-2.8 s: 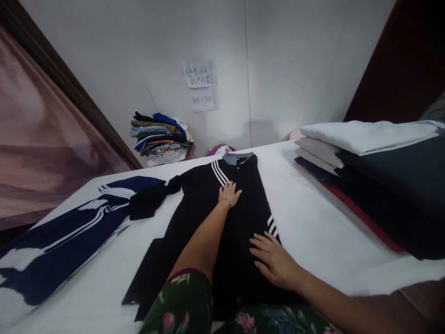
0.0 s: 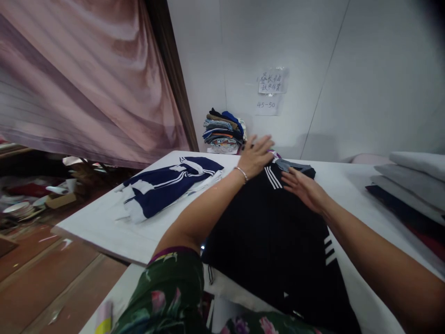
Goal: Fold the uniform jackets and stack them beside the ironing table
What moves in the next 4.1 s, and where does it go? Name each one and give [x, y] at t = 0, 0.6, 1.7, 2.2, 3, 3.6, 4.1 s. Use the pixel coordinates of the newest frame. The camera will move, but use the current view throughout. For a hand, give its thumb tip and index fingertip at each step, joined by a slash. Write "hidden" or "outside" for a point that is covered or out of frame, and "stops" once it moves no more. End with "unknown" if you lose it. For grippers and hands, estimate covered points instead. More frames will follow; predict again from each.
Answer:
black collared uniform top with white stripes: [275, 232] [280, 245] [286, 239] [285, 237] [299, 228] [305, 230] [301, 231]
left hand: [266, 156]/[271, 158] [290, 214]/[301, 193] [230, 220]/[224, 211] [231, 218]/[225, 209] [306, 250]/[300, 248] [285, 290]/[279, 276] [261, 244]/[255, 232]
right hand: [296, 175]/[286, 170] [294, 197]/[289, 197] [320, 139]/[319, 137] [325, 114]/[330, 115] [380, 111]/[389, 98] [381, 119]/[388, 108] [372, 125]/[377, 108]

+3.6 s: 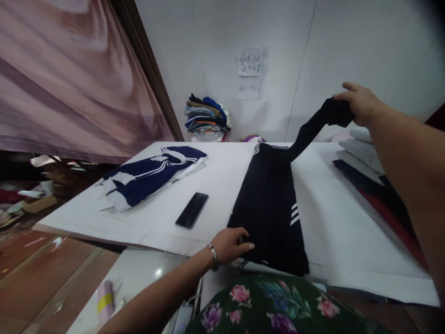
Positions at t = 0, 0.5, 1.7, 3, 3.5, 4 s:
left hand: [253, 247]/[251, 239] [237, 216]/[232, 208] unknown
right hand: [331, 98]/[338, 87] [322, 104]/[327, 88] [246, 209]/[240, 205] [257, 155]/[260, 152] [251, 163]/[251, 157] [257, 176]/[258, 168]

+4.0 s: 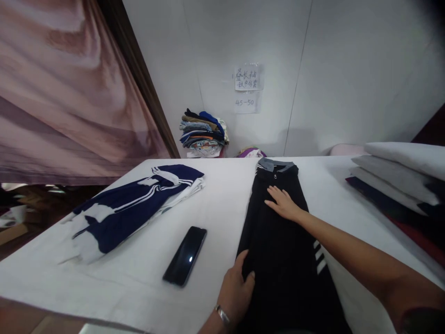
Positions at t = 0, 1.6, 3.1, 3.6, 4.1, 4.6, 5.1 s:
black collared uniform top with white stripes: [284, 235] [283, 236] [256, 257] [273, 236] [270, 233] [279, 245] [277, 241]
right hand: [266, 201]/[265, 190] [299, 199]/[303, 193] [342, 206]/[343, 202] [416, 282]/[416, 267] [387, 241]/[388, 224] [369, 216]/[369, 206] [339, 218]/[329, 208]

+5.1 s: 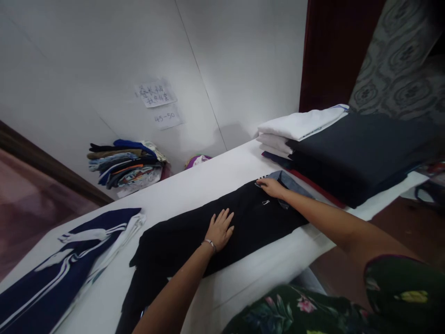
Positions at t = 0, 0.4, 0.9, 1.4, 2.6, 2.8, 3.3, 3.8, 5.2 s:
left hand: [231, 226]/[234, 213] [229, 226]/[230, 214] [192, 248]/[193, 237] [161, 258]/[167, 245] [176, 233]/[172, 225] [183, 236]/[177, 230] [182, 237]/[175, 230] [182, 237]/[175, 231] [208, 218]/[204, 211]
right hand: [261, 188]/[254, 184] [260, 193]/[254, 185] [255, 208]/[245, 205] [234, 232]/[226, 225] [238, 227]/[232, 229] [238, 227]/[230, 228] [240, 222]/[235, 212] [253, 184]/[253, 184] [259, 183]/[259, 182]

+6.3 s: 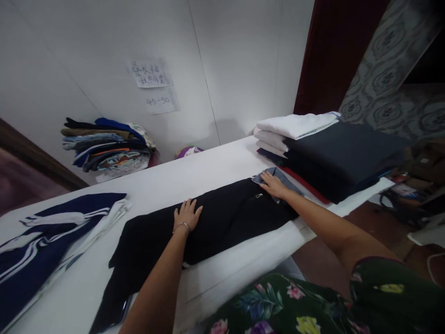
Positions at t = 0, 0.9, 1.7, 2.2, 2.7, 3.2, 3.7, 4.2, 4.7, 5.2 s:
black collared uniform top with white stripes: [212, 223] [214, 220] [216, 219] [214, 222] [220, 220] stops
right hand: [259, 185]/[258, 177] [283, 202]/[281, 193] [268, 217]/[266, 203] [251, 187]/[253, 176] [250, 188]/[252, 180] [227, 214]/[226, 202] stops

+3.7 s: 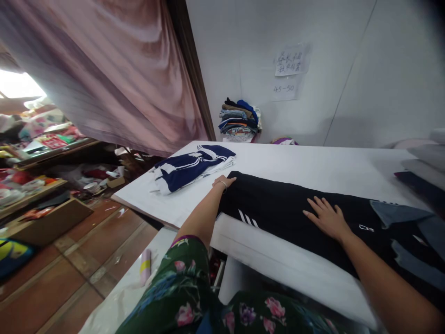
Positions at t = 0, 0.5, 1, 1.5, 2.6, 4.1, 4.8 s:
left hand: [236, 177]/[224, 178] [237, 182]/[228, 178] [250, 183]/[246, 173] [249, 193]/[251, 186] [234, 203]/[241, 198] unknown
right hand: [305, 211]/[307, 200] [304, 211]/[307, 200] [304, 210]/[307, 199] [305, 210]/[308, 199] [296, 236]/[290, 222] [314, 194]/[314, 187] [286, 215]/[285, 204]

